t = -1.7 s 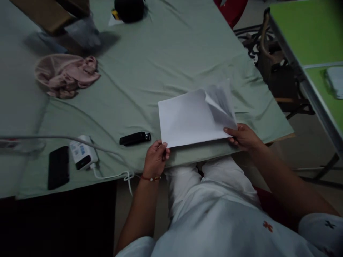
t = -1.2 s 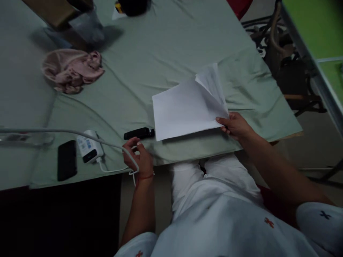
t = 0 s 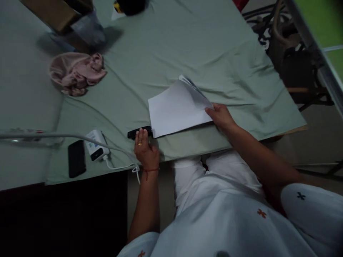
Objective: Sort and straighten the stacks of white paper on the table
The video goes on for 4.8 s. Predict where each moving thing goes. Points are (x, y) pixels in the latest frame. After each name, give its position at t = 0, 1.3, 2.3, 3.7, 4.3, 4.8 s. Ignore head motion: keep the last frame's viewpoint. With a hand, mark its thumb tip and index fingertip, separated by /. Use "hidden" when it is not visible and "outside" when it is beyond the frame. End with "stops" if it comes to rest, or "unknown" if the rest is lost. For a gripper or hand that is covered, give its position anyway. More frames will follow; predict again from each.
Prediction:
left hand: (152, 146)/(147, 129) (182, 131)/(181, 137) (180, 130)/(182, 135) (176, 138)/(179, 128) (181, 138)/(184, 133) (211, 153)/(218, 150)

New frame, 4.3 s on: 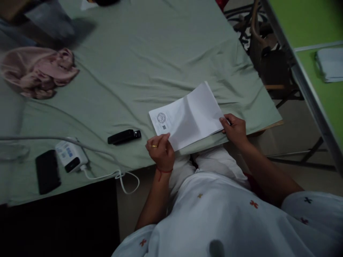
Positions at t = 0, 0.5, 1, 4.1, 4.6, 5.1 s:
stack of white paper sheets: (188, 119) (189, 120) (186, 119) (190, 116) (187, 114) (190, 106)
left hand: (167, 140)/(170, 134) (197, 153)/(203, 150) (162, 137)/(163, 140) (167, 130)/(161, 129) (169, 130)/(167, 127) (165, 126)/(165, 129)
right hand: (220, 118)/(219, 121) (220, 118)/(219, 121) (220, 118)/(219, 121) (218, 120)/(223, 115) (218, 107)/(218, 110) (221, 102)/(219, 104)

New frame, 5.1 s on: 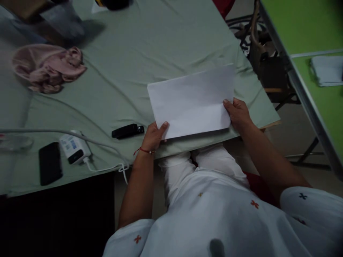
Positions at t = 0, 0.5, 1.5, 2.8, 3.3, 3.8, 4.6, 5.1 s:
stack of white paper sheets: (193, 104) (191, 107) (191, 115) (184, 106) (186, 112) (183, 112) (193, 113) (185, 109)
right hand: (222, 100)/(220, 103) (220, 100)/(218, 101) (217, 113)/(216, 107) (217, 116)/(220, 123) (207, 132)/(211, 116) (199, 135)/(203, 129) (214, 124)/(218, 123) (208, 119)/(212, 121)

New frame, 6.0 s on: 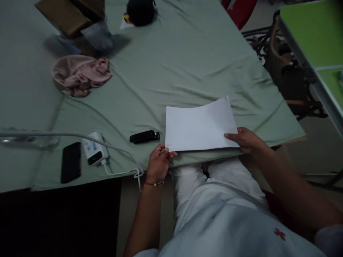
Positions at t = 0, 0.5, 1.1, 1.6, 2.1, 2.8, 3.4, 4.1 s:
stack of white paper sheets: (200, 126) (190, 116) (182, 112) (181, 112) (198, 113) stops
left hand: (171, 147)/(168, 146) (163, 146)/(156, 144) (153, 148)/(147, 142) (158, 150)/(153, 131) (156, 150)/(147, 141) (157, 150)/(155, 144) (157, 149)/(158, 146) (158, 150)/(160, 146)
right hand: (222, 135)/(225, 135) (212, 125)/(214, 125) (203, 120)/(206, 119) (201, 118)/(203, 119) (225, 117)/(227, 123) (224, 117)/(223, 120) stops

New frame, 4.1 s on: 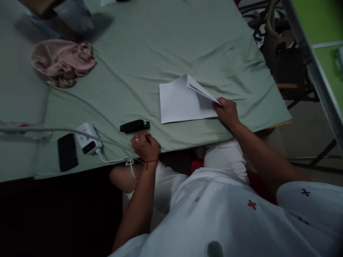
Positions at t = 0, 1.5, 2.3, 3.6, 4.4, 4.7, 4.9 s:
stack of white paper sheets: (187, 101) (188, 99) (189, 99) (207, 109) (209, 106) (209, 104) (212, 104)
right hand: (214, 104)/(213, 106) (214, 104)/(213, 106) (214, 104)/(217, 109) (231, 112)/(237, 119) (240, 111)/(237, 114) (238, 112)/(236, 112) (239, 111)/(239, 111)

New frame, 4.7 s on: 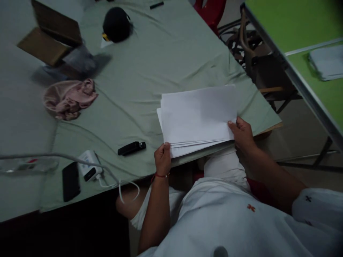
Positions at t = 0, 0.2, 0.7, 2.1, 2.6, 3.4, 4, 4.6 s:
stack of white paper sheets: (198, 119) (200, 118) (198, 121) (200, 126) (198, 130) (197, 127) (198, 125) (199, 123)
left hand: (167, 142)/(171, 149) (176, 146)/(175, 145) (170, 145)/(168, 148) (168, 141)/(164, 140) (166, 142)/(159, 139) (164, 141)/(166, 147) (170, 142)/(164, 139) (174, 152)/(158, 132)
right hand: (227, 122)/(226, 122) (227, 122)/(228, 121) (227, 121)/(229, 124) (230, 122)/(230, 123) (229, 124)/(229, 124) (228, 121)/(229, 123) (229, 119)/(231, 122) (232, 118)/(233, 120)

